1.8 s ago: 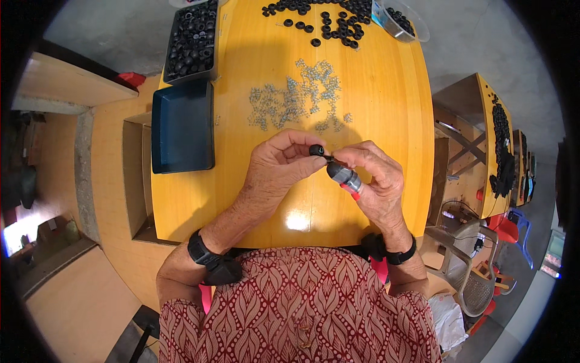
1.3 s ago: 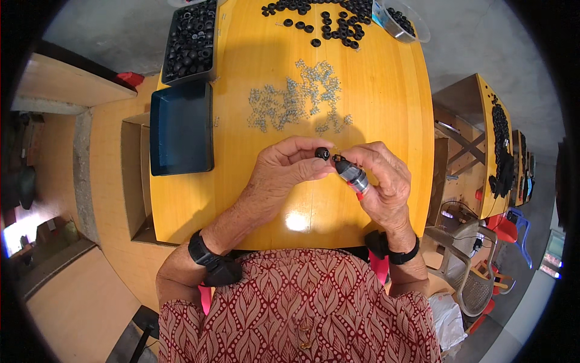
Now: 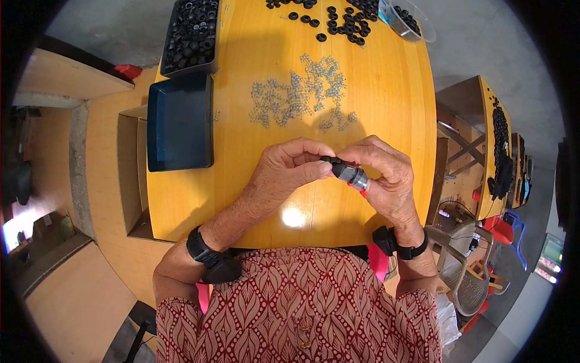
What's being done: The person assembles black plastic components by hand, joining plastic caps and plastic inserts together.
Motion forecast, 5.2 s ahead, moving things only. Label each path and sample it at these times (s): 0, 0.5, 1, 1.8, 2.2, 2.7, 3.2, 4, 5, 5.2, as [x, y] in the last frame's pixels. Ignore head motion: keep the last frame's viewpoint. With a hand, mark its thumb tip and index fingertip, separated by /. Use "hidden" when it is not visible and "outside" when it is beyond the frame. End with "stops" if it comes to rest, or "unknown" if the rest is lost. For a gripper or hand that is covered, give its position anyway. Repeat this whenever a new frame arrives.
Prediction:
left hand: [325, 169]/[330, 155] [325, 165]/[331, 152] [323, 165]/[328, 153] [320, 156]/[328, 151] [321, 159]/[327, 153] [323, 163]/[328, 158] [323, 161]/[329, 157] [322, 158]/[331, 157] stops
right hand: [342, 172]/[342, 155] [349, 170]/[348, 155] [341, 170]/[338, 151] [328, 169]/[333, 139] [335, 169]/[336, 146] [341, 176]/[341, 157] [341, 169]/[341, 152] [332, 172]/[337, 147] [326, 173]/[331, 143] [331, 170]/[340, 137]

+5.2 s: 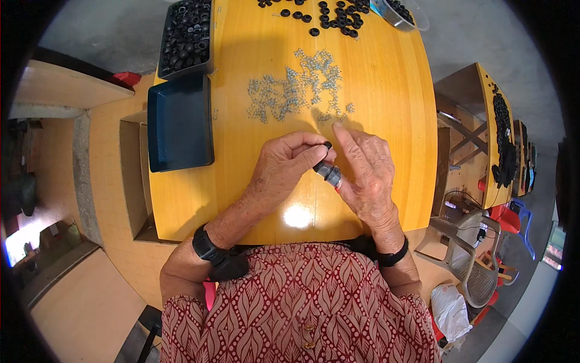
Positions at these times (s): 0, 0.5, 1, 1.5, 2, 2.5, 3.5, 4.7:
black plastic cap: [327, 145] [330, 149] [330, 151] [330, 152] [332, 159] [338, 155] hidden hidden
left hand: [321, 149]/[328, 147] [321, 145]/[328, 145] [324, 154]/[326, 154] [326, 158]/[329, 154] [321, 149]/[327, 145] [327, 153]/[332, 151] [319, 114]/[339, 121] [317, 115]/[325, 109]
right hand: [331, 163]/[338, 129] [333, 162]/[338, 137] [332, 163]/[338, 143] [332, 167]/[339, 146] [335, 166]/[343, 149] [337, 162]/[347, 143] [314, 161]/[320, 149] [313, 154]/[316, 138]

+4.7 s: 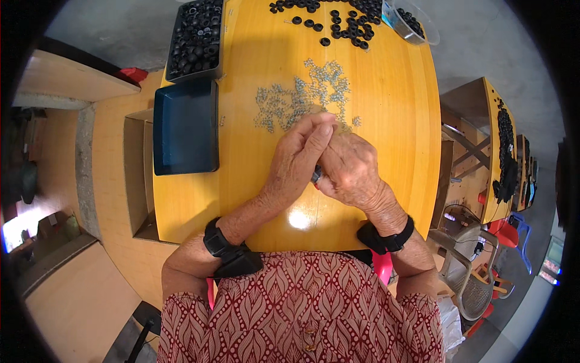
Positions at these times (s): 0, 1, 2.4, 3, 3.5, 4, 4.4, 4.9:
black plastic cap: [324, 42] [324, 42] [324, 42] [324, 42] [324, 42] [324, 42] [321, 72] [316, 116]
left hand: [325, 126]/[332, 121] [311, 121]/[329, 119] [246, 163]/[253, 150] [297, 153]/[304, 149] [277, 128]/[290, 117] [287, 125]/[298, 117] [293, 139]/[303, 132] [304, 149]/[315, 143]
right hand: [318, 164]/[322, 149] [327, 155]/[338, 145] [390, 126]/[387, 108] [332, 47]/[333, 38] [306, 140]/[297, 126] [345, 204]/[335, 182] [320, 248]/[295, 238] [332, 207]/[319, 183]

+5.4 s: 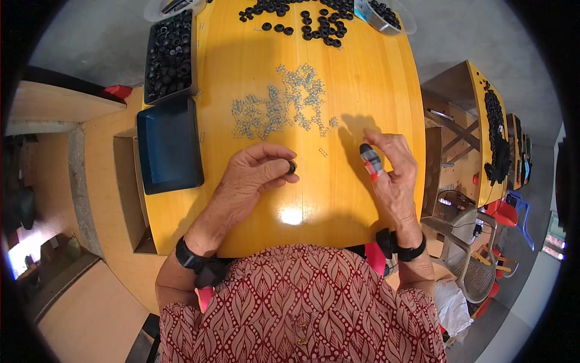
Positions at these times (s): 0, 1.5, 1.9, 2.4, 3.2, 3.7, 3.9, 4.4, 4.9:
black plastic cap: [291, 167] [310, 157] [310, 156] [310, 152] [310, 153] [312, 155] [311, 155] [297, 139] [308, 153]
left hand: [285, 162]/[290, 154] [295, 159]/[300, 148] [294, 158]/[299, 146] [295, 155]/[299, 144] [298, 156]/[304, 145] [301, 156]/[307, 147] [301, 157]/[306, 146] [283, 142]/[289, 128] [297, 158]/[303, 145]
right hand: [363, 159]/[365, 137] [322, 173]/[316, 155] [319, 170]/[312, 149] [319, 170]/[315, 151] [318, 128]/[306, 109] [262, 26]/[262, 18] [263, 27]/[262, 20] [309, 117]/[297, 100] [323, 166]/[317, 148]

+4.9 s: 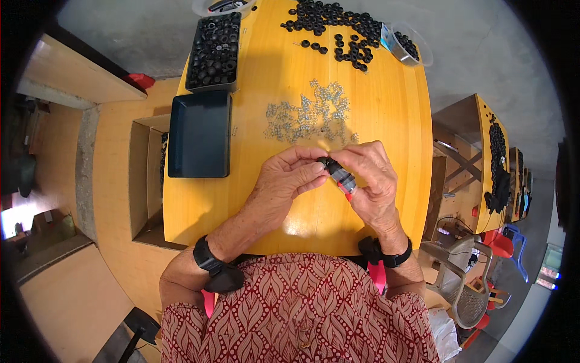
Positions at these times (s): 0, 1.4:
black plastic cap: [324, 163] [339, 170]
left hand: [316, 164]/[322, 153] [332, 173]/[337, 160]
right hand: [338, 174]/[336, 156] [352, 184]/[356, 166]

